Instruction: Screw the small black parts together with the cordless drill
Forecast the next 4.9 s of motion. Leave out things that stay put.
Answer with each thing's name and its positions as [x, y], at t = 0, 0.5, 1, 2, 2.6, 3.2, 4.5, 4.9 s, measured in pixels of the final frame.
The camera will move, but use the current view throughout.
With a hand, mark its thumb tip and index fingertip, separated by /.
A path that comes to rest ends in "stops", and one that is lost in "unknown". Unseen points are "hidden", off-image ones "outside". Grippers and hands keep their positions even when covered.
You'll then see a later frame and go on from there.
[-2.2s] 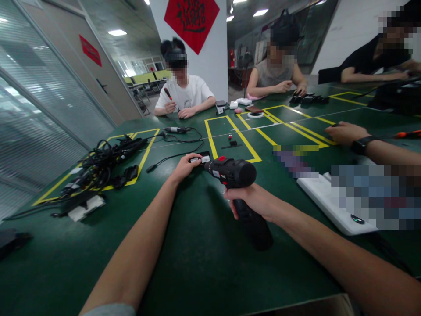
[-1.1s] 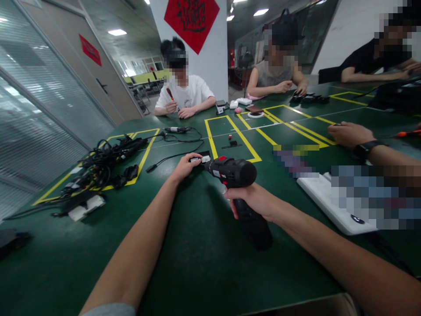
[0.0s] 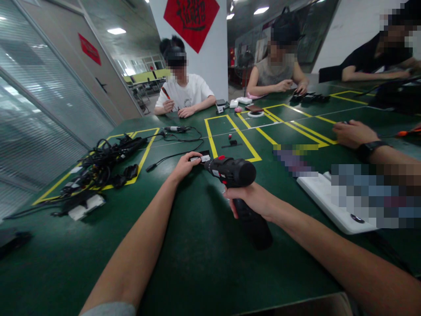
right hand: [224, 197]/[227, 201] [224, 197]/[228, 201] [224, 197]/[229, 203] [223, 197]/[227, 201] [224, 197]/[224, 196] [225, 197]/[218, 192] [224, 197]/[225, 198] [224, 197]/[225, 199]

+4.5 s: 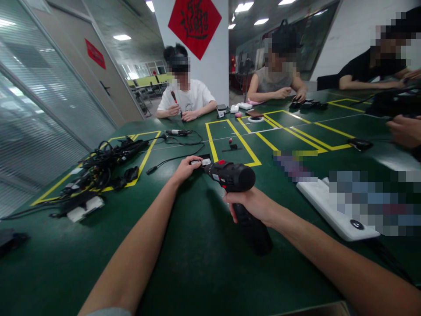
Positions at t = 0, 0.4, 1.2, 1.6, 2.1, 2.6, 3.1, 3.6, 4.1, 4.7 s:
black and red cordless drill: [239, 190] [240, 190] [239, 190] [239, 190] [239, 189] [243, 187] [230, 201] [218, 226] [223, 230] [223, 230]
left hand: [201, 164]/[203, 160] [201, 164]/[203, 160] [202, 164]/[203, 160] [202, 165]/[203, 160] [202, 165]/[202, 160] [202, 165]/[202, 160] [205, 169]/[204, 160] [205, 167]/[204, 158] [210, 168]/[209, 157] [204, 167]/[205, 160]
right hand: [224, 201]/[226, 202] [224, 201]/[226, 203] [224, 201]/[225, 202] [224, 201]/[224, 199] [225, 200]/[226, 201] [227, 198]/[226, 196] [219, 214]/[225, 211] [213, 239]/[222, 223] unknown

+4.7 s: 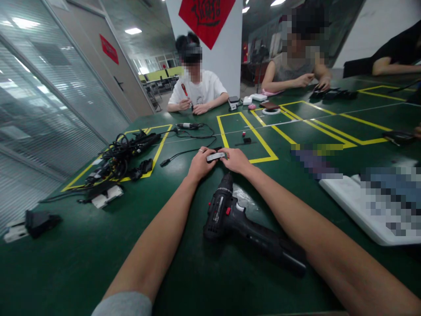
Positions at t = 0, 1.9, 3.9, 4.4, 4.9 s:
small black and white plastic part: [216, 156] [226, 145] hidden hidden hidden
left hand: [216, 160]/[217, 152] [114, 206]/[92, 182] unknown
right hand: [222, 158]/[218, 152] [233, 147]/[233, 143] [228, 152]/[229, 158] [232, 148]/[226, 152] [215, 168]/[206, 164]

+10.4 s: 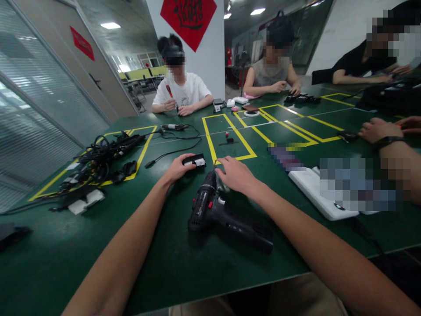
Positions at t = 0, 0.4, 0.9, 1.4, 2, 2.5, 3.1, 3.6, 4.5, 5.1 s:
black and red cordless drill: [220, 218] [218, 216] [220, 207] [139, 202] [159, 199] [167, 195] [168, 198] [168, 197] [171, 198] [172, 198]
small black and white plastic part: [194, 162] [194, 164] [194, 164] [194, 164] [196, 161] [202, 156] stops
left hand: [197, 166]/[196, 156] [189, 159]/[187, 151] [172, 185]/[171, 178] [161, 194]/[168, 176] [172, 207]/[180, 185] [178, 202]/[188, 185] [181, 202]/[188, 188] [182, 201]/[188, 188] [186, 199]/[188, 192] [188, 199]/[189, 191]
right hand: [218, 169]/[218, 161] [210, 211]/[214, 190] [229, 226]/[229, 208] [156, 232]/[151, 207] [197, 162]/[197, 155] [202, 157]/[203, 151] stops

